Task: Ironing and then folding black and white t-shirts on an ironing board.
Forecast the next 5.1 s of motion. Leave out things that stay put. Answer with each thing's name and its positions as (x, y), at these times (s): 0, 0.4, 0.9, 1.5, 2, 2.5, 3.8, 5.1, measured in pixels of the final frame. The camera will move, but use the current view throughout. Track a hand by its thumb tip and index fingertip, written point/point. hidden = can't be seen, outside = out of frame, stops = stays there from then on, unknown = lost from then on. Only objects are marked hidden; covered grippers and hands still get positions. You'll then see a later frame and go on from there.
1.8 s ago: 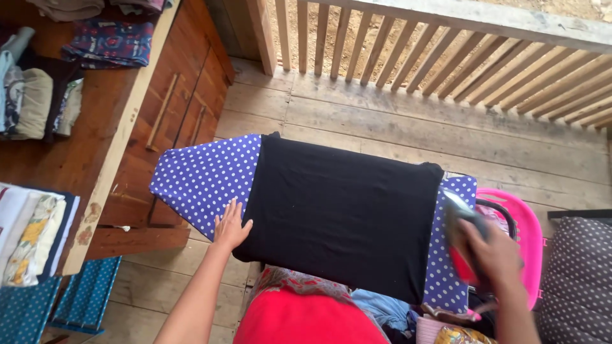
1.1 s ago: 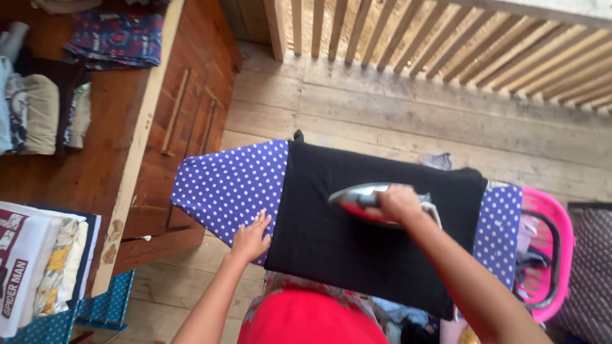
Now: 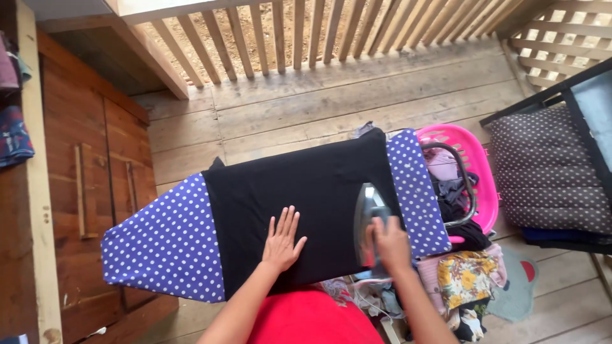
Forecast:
steam iron: (373, 229) (367, 229) (353, 217) (388, 184) (367, 221) (400, 245) (231, 251) (249, 272)
left hand: (305, 238)/(296, 211) (306, 238)/(296, 211) (305, 237)/(296, 210) (304, 238)/(294, 210) (302, 238)/(292, 210) (299, 242)/(286, 218) (203, 274)/(189, 252) (180, 271)/(193, 246)
right hand: (376, 219)/(385, 224) (368, 220)/(379, 219) (349, 210)/(359, 205) (388, 165)/(400, 168) (362, 214)/(378, 212) (399, 234)/(409, 234) (221, 245)/(236, 245) (229, 286)/(239, 272)

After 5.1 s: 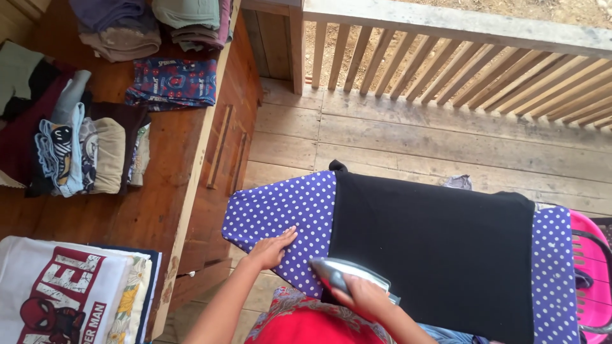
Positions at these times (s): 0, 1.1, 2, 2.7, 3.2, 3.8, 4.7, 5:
steam iron: (352, 281) (349, 218) (469, 219) (491, 314) (599, 305) outside stops
black t-shirt: (430, 253) (430, 253) (430, 253) (430, 253) (430, 253) (449, 255) (440, 248) (451, 248)
left hand: (280, 251)/(296, 232) (278, 254)/(292, 227) (277, 249)/(290, 228) (317, 256)/(302, 239) (312, 264)/(305, 265) (369, 234)/(375, 229) (346, 249)/(334, 249) (340, 238)/(337, 247)
right hand: (333, 286)/(339, 276) (344, 210)/(361, 207) (460, 196)/(478, 207) (466, 304)/(479, 305) (593, 279)/outside (527, 266)/(515, 262) (518, 296)/(539, 303) (551, 290)/(542, 305)

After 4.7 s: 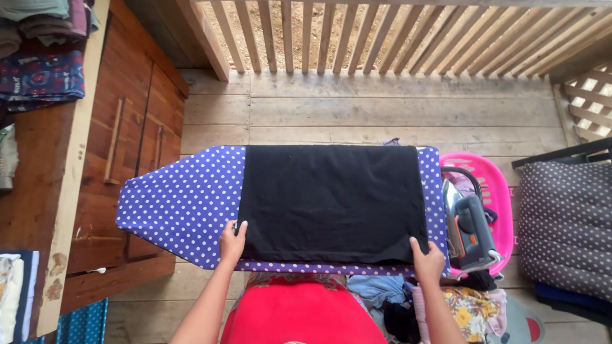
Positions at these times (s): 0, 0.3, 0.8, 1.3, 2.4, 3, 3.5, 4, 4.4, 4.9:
steam iron: (468, 227) (468, 227) (468, 227) (464, 234) (337, 254) (351, 232) (358, 220) (390, 240) (382, 238) (417, 222)
left hand: (247, 221)/(240, 223) (234, 211)/(235, 220) (241, 239)/(228, 232) (245, 246)/(228, 221) (229, 250)/(224, 224) (224, 244)/(225, 224) (292, 238)/(282, 210) stops
right hand: (411, 236)/(431, 238) (432, 224)/(428, 239) (445, 229)/(456, 223) (453, 240)/(469, 234) (336, 265)/(341, 246) (346, 225)/(365, 224) (362, 210)/(367, 217) (389, 234)/(397, 235) (380, 230)/(384, 232) (413, 212)/(425, 218)

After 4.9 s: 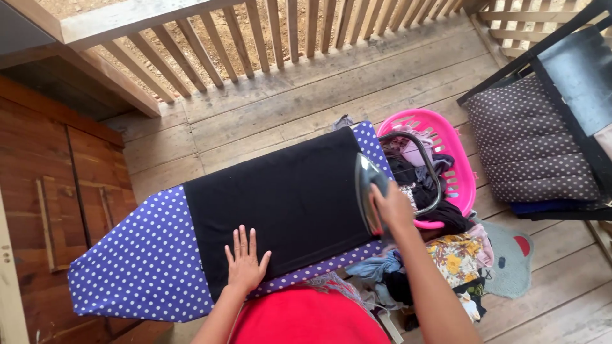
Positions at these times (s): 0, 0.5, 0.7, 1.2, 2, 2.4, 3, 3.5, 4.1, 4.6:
steam iron: (375, 195) (317, 199) (307, 174) (376, 183) (363, 191) (375, 232) (322, 199) (254, 271) (269, 279) (432, 261)
left hand: (269, 253)/(250, 228) (270, 254)/(252, 230) (268, 255)/(251, 231) (270, 254)/(253, 229) (274, 269)/(260, 243) (275, 268)/(261, 244) (225, 285)/(211, 280) (214, 304)/(219, 306) (186, 304)/(183, 283) (188, 280)/(176, 260)
right hand: (372, 186)/(386, 188) (305, 189)/(318, 185) (294, 161)/(309, 158) (376, 172)/(391, 172) (350, 198)/(365, 183) (374, 253)/(368, 233) (313, 186)/(327, 193) (238, 286)/(247, 263) (255, 292)/(265, 269) (439, 242)/(436, 254)

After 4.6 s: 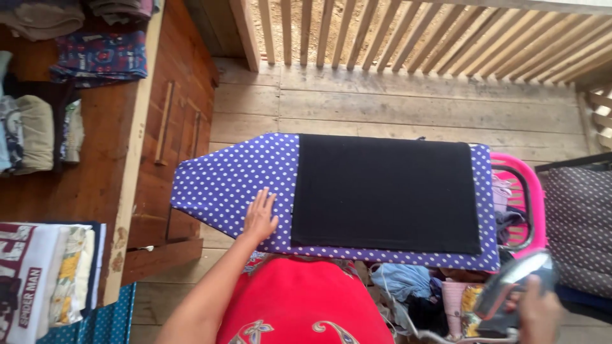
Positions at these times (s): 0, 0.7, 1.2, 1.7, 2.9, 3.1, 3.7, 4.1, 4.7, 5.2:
steam iron: (514, 290) (304, 192) (303, 176) (370, 143) (322, 232) (326, 234) (303, 201) (293, 192) (447, 222) (512, 214)
left hand: (275, 213)/(273, 192) (276, 227)/(272, 185) (277, 224)/(272, 183) (277, 224)/(273, 183) (275, 225)/(272, 183) (274, 226)/(272, 185) (255, 215)/(270, 188) (255, 213)/(270, 186) (306, 200)/(299, 179) (334, 218)/(338, 194)
right hand: (532, 275)/(519, 285) (305, 189)/(315, 192) (307, 171)/(317, 175) (362, 143)/(383, 144) (313, 254)/(322, 239) (316, 254)/(326, 238) (304, 195)/(305, 204) (288, 190)/(297, 197) (457, 214)/(459, 229) (508, 207)/(528, 212)

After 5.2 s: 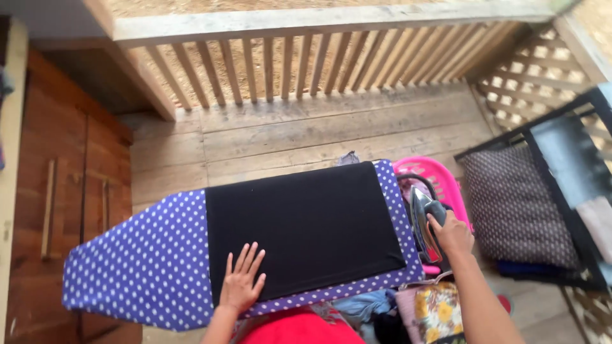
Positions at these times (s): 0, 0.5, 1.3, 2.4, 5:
steam iron: (430, 226) (432, 212) stops
black t-shirt: (301, 229) (311, 221) (362, 220) (271, 240) (278, 240)
left hand: (264, 274)/(262, 248) (240, 258)/(232, 259) (245, 168)/(266, 162) (159, 322)/(138, 333) outside
right hand: (428, 215)/(447, 215) (386, 227)/(396, 224) unknown

